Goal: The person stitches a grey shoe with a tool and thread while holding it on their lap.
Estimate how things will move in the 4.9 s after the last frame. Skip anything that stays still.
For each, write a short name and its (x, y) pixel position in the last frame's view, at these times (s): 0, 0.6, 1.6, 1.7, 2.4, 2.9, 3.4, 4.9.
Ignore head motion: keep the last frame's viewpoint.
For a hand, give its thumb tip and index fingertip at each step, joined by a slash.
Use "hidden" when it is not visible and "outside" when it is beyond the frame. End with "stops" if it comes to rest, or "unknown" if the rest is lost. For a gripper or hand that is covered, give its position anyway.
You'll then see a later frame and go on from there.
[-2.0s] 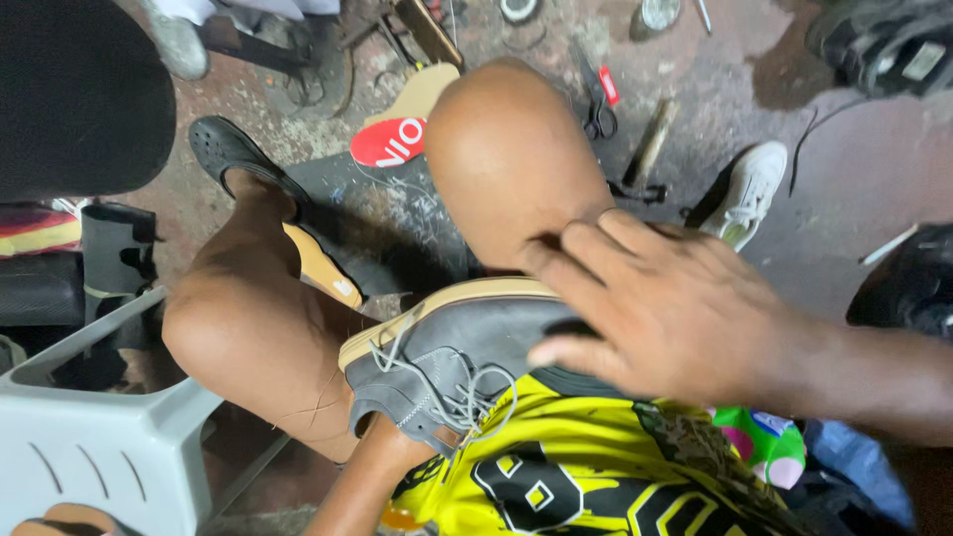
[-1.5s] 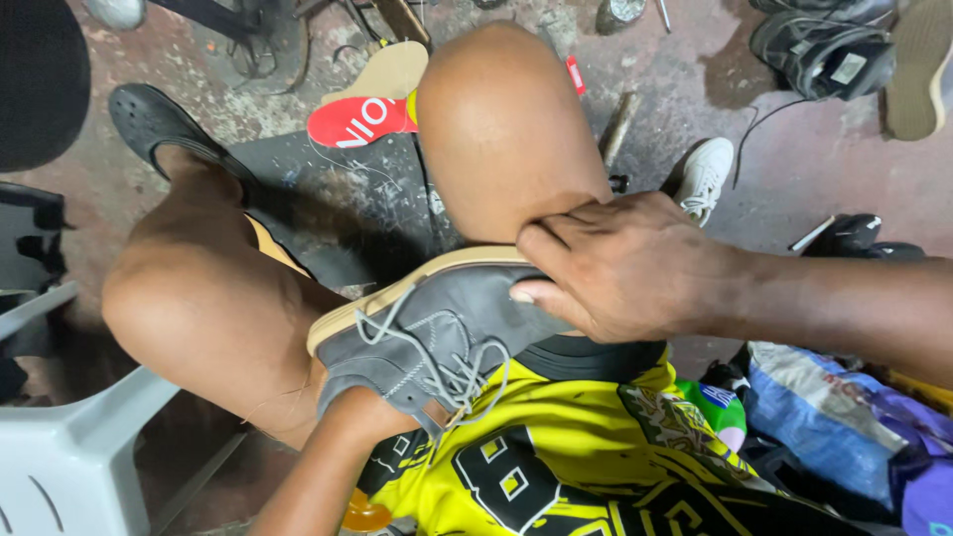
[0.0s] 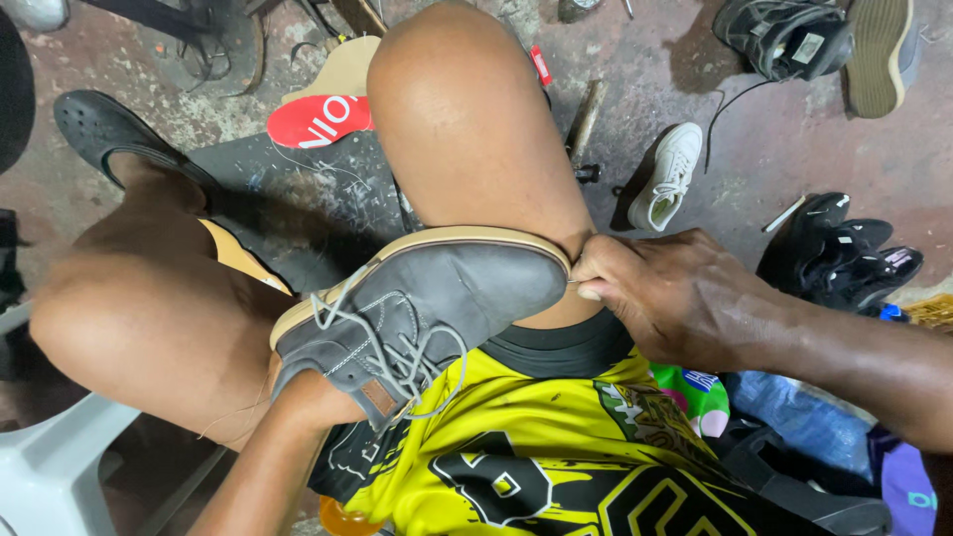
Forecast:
grey lace-up shoe: (421, 310) (436, 297) (443, 355) (432, 351) (437, 323) (434, 327) (444, 322) (476, 310)
stitching awl: (581, 280) (580, 274) hidden hidden (682, 303) stops
beige stitching thread: hidden hidden (311, 402) (292, 408) (255, 454) (312, 465) (237, 453) (268, 413)
left hand: (424, 373)/(416, 310) (426, 365)/(431, 305) (271, 497)/(289, 490) (238, 496)/(258, 493) (386, 415)/(365, 410) (253, 507)/(243, 510) (398, 441)/(377, 420) (407, 411)/(416, 403)
right hand: (596, 291)/(589, 275) (590, 289)/(588, 269) (548, 375)/(548, 325) (520, 429)/(456, 400) (466, 379)/(373, 360) (420, 402)/(419, 380) (439, 405)/(430, 388) (449, 420)/(439, 402)

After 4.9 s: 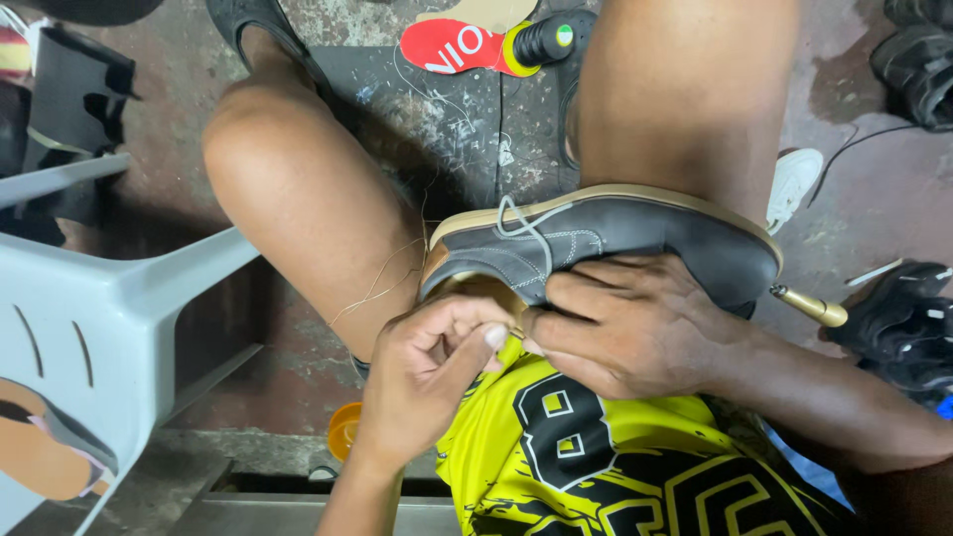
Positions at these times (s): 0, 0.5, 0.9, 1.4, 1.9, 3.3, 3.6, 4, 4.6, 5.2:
grey lace-up shoe: (603, 250) (600, 258) (591, 271) (580, 302) (547, 297) (502, 242) (513, 242) (516, 241) (491, 251) (472, 243)
stitching awl: (809, 305) (809, 305) (809, 305) hidden hidden (715, 242) (719, 238) (711, 242) (722, 234) (720, 220)
beige stitching thread: (380, 290) (379, 285) (384, 279) (387, 289) (357, 284) (319, 303) (328, 298) (321, 305) (324, 298) (325, 291)
left hand: (494, 335)/(502, 331) (522, 356)/(519, 331) (530, 348)/(540, 312) (544, 361)/(554, 325) (544, 362)/(570, 327) (461, 299)/(469, 235) (461, 297)/(468, 236) (457, 279)/(462, 223) (455, 294)/(459, 254) (440, 288)/(443, 255)
right hand: (542, 351)/(541, 329) (539, 373)/(546, 350) (551, 385)/(547, 369) (719, 306)/(718, 247) (673, 276)/(698, 238) (738, 274)/(735, 245) (748, 272)/(741, 237) (739, 280)/(732, 240) (707, 260)/(737, 217) (713, 247)/(732, 204)

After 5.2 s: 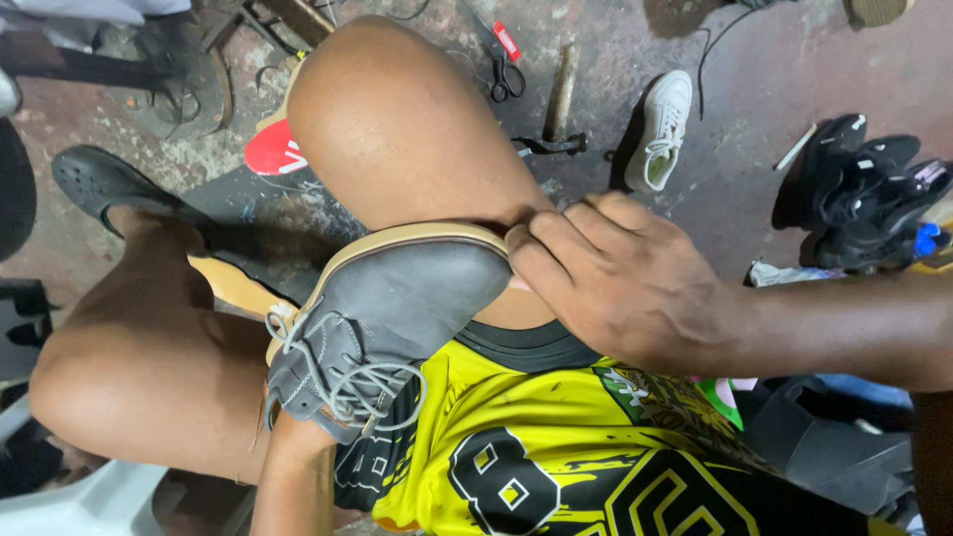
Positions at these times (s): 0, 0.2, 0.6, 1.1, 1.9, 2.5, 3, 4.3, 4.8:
grey lace-up shoe: (384, 316) (381, 316) (363, 328) (343, 329) (398, 278) (382, 296) (401, 304) (372, 309) (385, 322)
stitching awl: (522, 262) (518, 258) (542, 226) (593, 229) (578, 258) (604, 254) (630, 250) (597, 276) (556, 266)
beige stitching thread: (256, 432) (244, 440) (340, 376) (511, 263) (515, 290) (518, 298) (568, 279) (556, 301) (343, 444)
left hand: (368, 373)/(362, 339) (362, 369)/(357, 336) (340, 362)/(338, 331) (258, 428)/(257, 394) (483, 324)/(477, 296) (498, 294)/(506, 275) (526, 315)/(560, 250) (488, 360)/(433, 295) (355, 441)/(312, 437)
right hand: (533, 284)/(529, 240) (516, 274)/(531, 225) (507, 279)/(586, 219) (552, 266)/(610, 221) (543, 287)/(576, 272) (565, 364)/(540, 296) (582, 291)/(582, 288) (585, 294)/(547, 245) (490, 327)/(496, 235)

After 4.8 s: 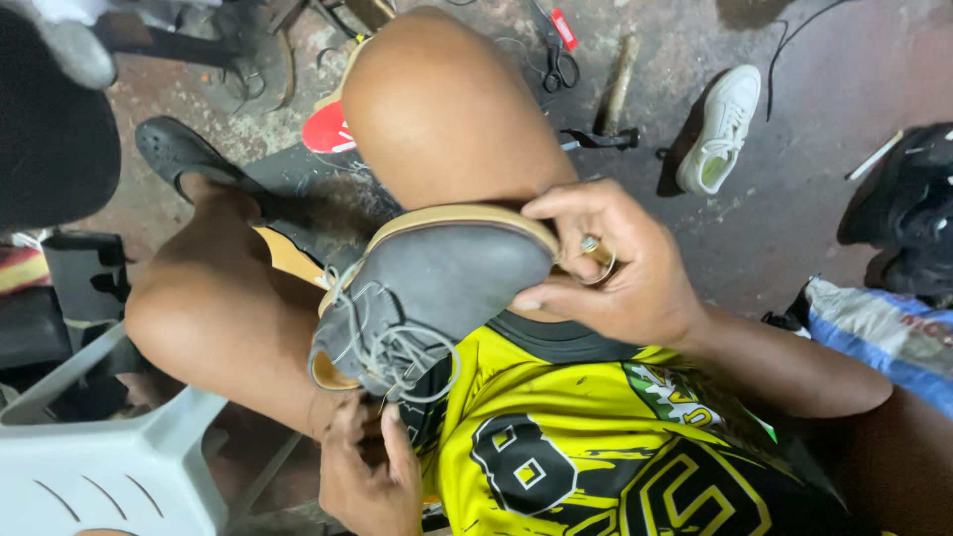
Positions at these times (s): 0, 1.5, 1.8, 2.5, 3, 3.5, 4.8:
grey lace-up shoe: (424, 295) (450, 281) (421, 290) (410, 295) (424, 292) (437, 290) (479, 265)
stitching awl: (596, 249) (610, 226) (631, 244) (640, 233) (559, 285) (604, 194) (541, 259)
beige stitching thread: (380, 406) hidden (557, 252) (547, 266) (308, 382) (532, 224) (350, 362)
left hand: (391, 405)/(353, 396) (387, 352)/(376, 372) (375, 359)/(367, 366) (374, 369)/(359, 337) (398, 358)/(401, 358) (279, 412)/(257, 389) (539, 280)/(481, 195)
right hand: (524, 306)/(536, 214) (547, 283)/(554, 180) (599, 317)/(583, 166) (600, 255)/(610, 252) (502, 277)/(538, 279) (559, 208)/(576, 239) (603, 282)/(549, 245)

